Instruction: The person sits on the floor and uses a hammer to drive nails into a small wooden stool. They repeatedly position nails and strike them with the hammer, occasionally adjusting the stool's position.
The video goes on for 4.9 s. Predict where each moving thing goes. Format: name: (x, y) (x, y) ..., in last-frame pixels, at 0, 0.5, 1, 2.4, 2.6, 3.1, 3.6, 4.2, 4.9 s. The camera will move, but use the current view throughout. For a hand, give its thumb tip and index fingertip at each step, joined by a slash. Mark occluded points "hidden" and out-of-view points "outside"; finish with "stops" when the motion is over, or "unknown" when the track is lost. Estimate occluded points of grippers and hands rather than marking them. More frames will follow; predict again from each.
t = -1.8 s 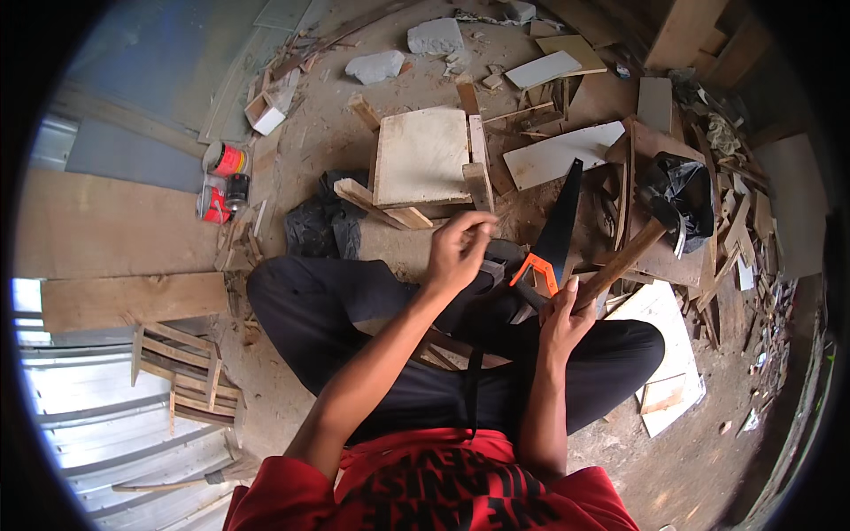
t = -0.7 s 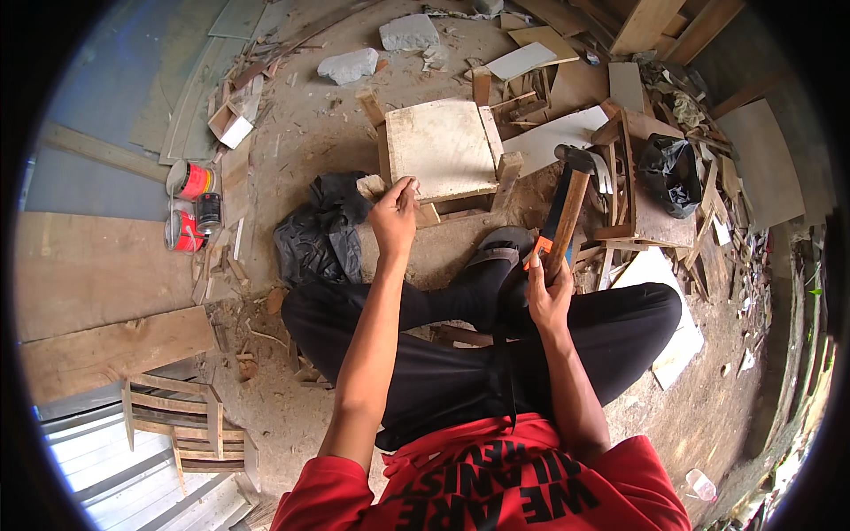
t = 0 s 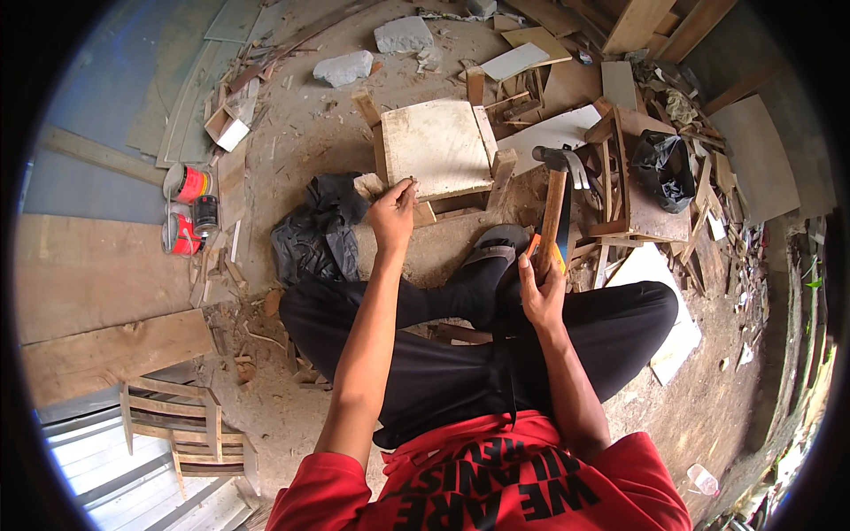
claw hammer with wooden handle: (554, 210) (474, 202) (453, 197) (456, 198) (451, 192) (462, 198) (458, 201) (454, 192) (456, 189)
right hand: (522, 258)/(529, 269) (482, 251)/(496, 266) (471, 237)/(484, 254) (472, 235)/(483, 257) (468, 232)/(480, 256) (480, 238)/(489, 260) (478, 241)/(489, 262) (473, 232)/(489, 252) (476, 231)/(493, 251)

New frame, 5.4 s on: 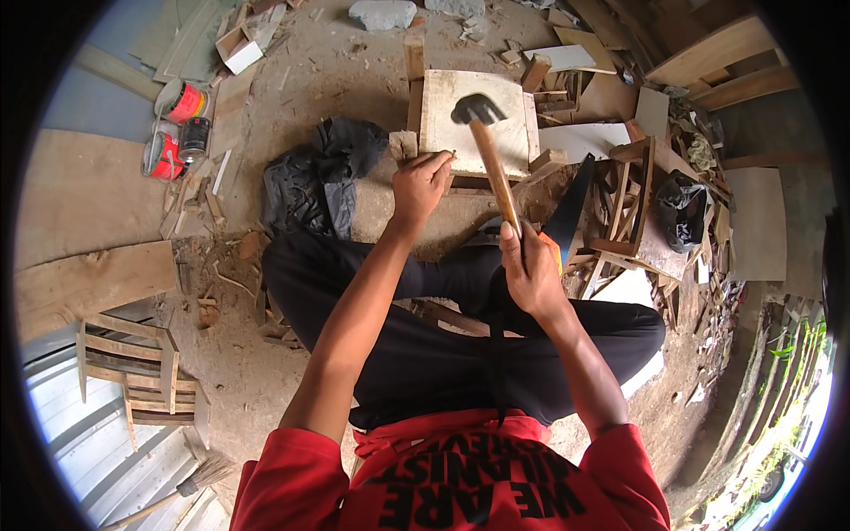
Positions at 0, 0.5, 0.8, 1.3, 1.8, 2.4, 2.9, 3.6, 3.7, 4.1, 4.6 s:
claw hammer with wooden handle: (497, 174) (491, 182) (490, 185) (505, 176) (486, 188) (509, 175) (504, 169) (500, 188) (502, 186) (508, 157) (580, 123)
left hand: (449, 162)/(448, 155) (447, 164)/(448, 156) (449, 164)/(450, 158) (449, 162)/(448, 155) (449, 164)/(449, 156) (424, 191)/(391, 174) (455, 175)/(403, 146) (448, 178)/(402, 151) (445, 176)/(396, 149) (447, 179)/(386, 149) (444, 177)/(389, 149)
right hand: (504, 230)/(510, 252) (509, 232)/(516, 256) (506, 237)/(514, 259) (508, 234)/(517, 252) (500, 237)/(510, 254) (507, 240)/(512, 240) (505, 235)/(520, 225) (512, 239)/(526, 234) (515, 240)/(531, 235) (510, 220)/(526, 214) (542, 203)/(559, 205)

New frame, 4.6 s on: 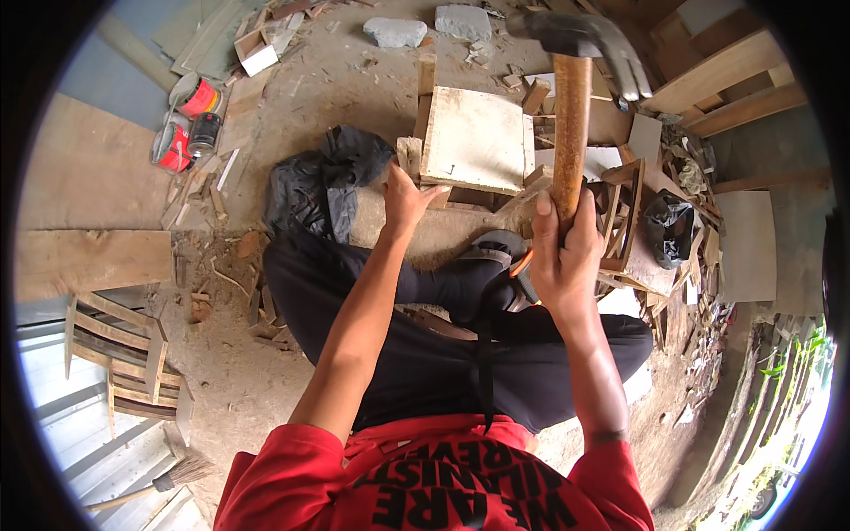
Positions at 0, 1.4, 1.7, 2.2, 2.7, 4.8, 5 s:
claw hammer with wooden handle: (571, 133) (531, 167) (493, 195) (494, 204) (522, 156) (508, 240) (525, 250)
right hand: (535, 204)/(551, 206) (508, 219)/(522, 222) (500, 244)/(514, 247) (501, 245)/(513, 249) (513, 213)/(517, 229) (511, 272)/(517, 281) (524, 288)/(527, 298)

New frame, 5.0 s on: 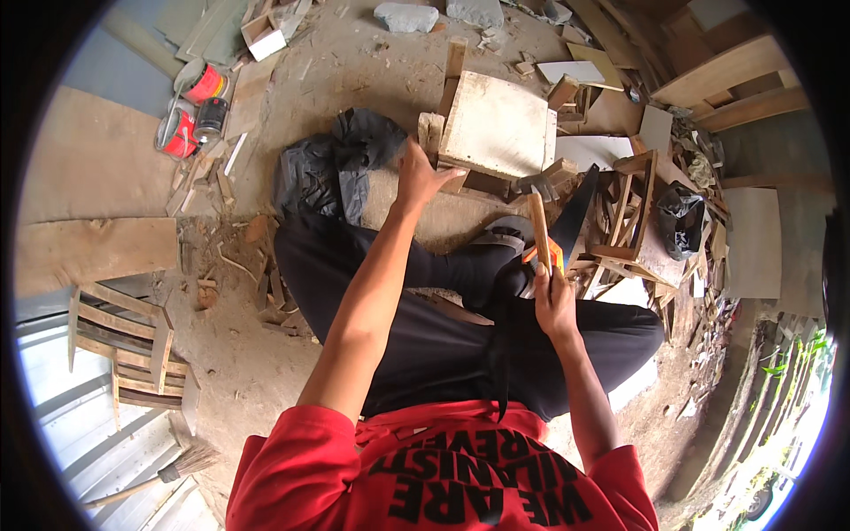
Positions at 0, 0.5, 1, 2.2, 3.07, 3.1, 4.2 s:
claw hammer with wooden handle: (541, 231) (514, 245) (593, 259) (673, 277) stops
small black plastic bag of nails: (680, 219) (680, 219) (680, 219) (690, 211) (662, 230) (663, 227) (696, 235)
left hand: (461, 173)/(413, 135) (428, 198)/(421, 190) (501, 185)/(499, 183) (666, 228)/(673, 216) (640, 240)/(646, 219) (641, 241)/(647, 219) (700, 241)/(693, 245)
right hand: (539, 268)/(541, 278) (517, 273)/(525, 280) (579, 290)/(583, 293) (673, 236)/(680, 221) (663, 256)/(675, 246) (665, 256)/(674, 245) (699, 258)/(692, 248)

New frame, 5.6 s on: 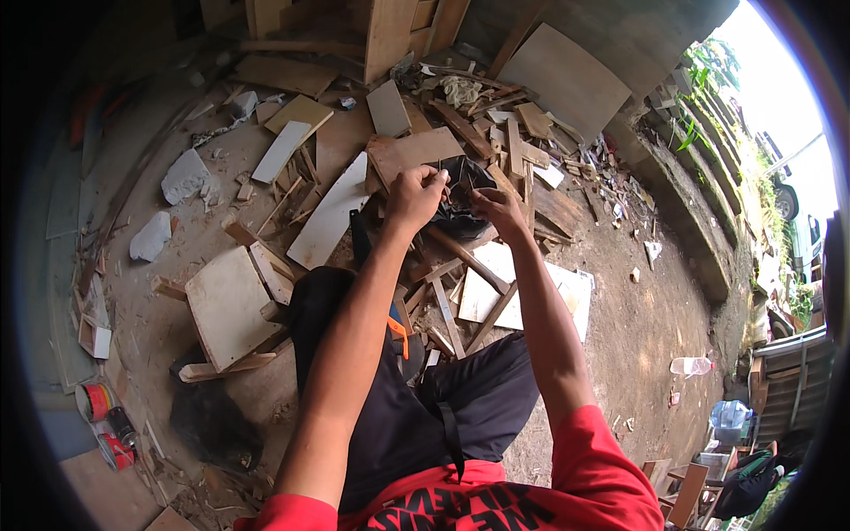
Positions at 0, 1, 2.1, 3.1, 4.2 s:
claw hammer with wooden handle: (465, 256) (465, 256) (465, 256) (474, 285) (477, 291)
small black plastic bag of nails: (458, 195) (458, 195) (447, 191) (412, 139) (412, 139)
metal nail: (442, 173) (460, 168) (419, 160) (441, 192) (445, 244)
left hand: (441, 172)/(443, 183) (463, 183)/(457, 177) (420, 165)/(426, 163) (440, 203)/(441, 198) (441, 262)/(434, 237)
right hand: (472, 193)/(469, 195) (498, 205)/(493, 200) (463, 225)/(476, 211) (463, 299)/(466, 301) (462, 306)/(460, 310)

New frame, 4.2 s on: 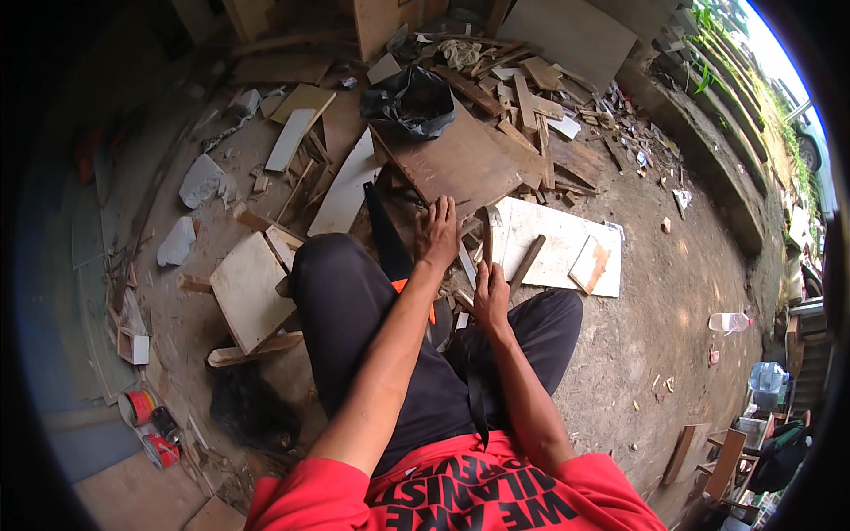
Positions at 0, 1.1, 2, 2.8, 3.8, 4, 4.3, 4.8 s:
claw hammer with wooden handle: (489, 244) (483, 220) (495, 229) (482, 220) (498, 218) (486, 219) (482, 216) (497, 218)
right hand: (483, 264)/(482, 269) (482, 239)/(487, 245) (491, 247)/(489, 258) (483, 240)/(487, 247) (491, 236)/(489, 249) (483, 241)/(485, 248) (479, 239)/(485, 246) (493, 239)/(494, 250)

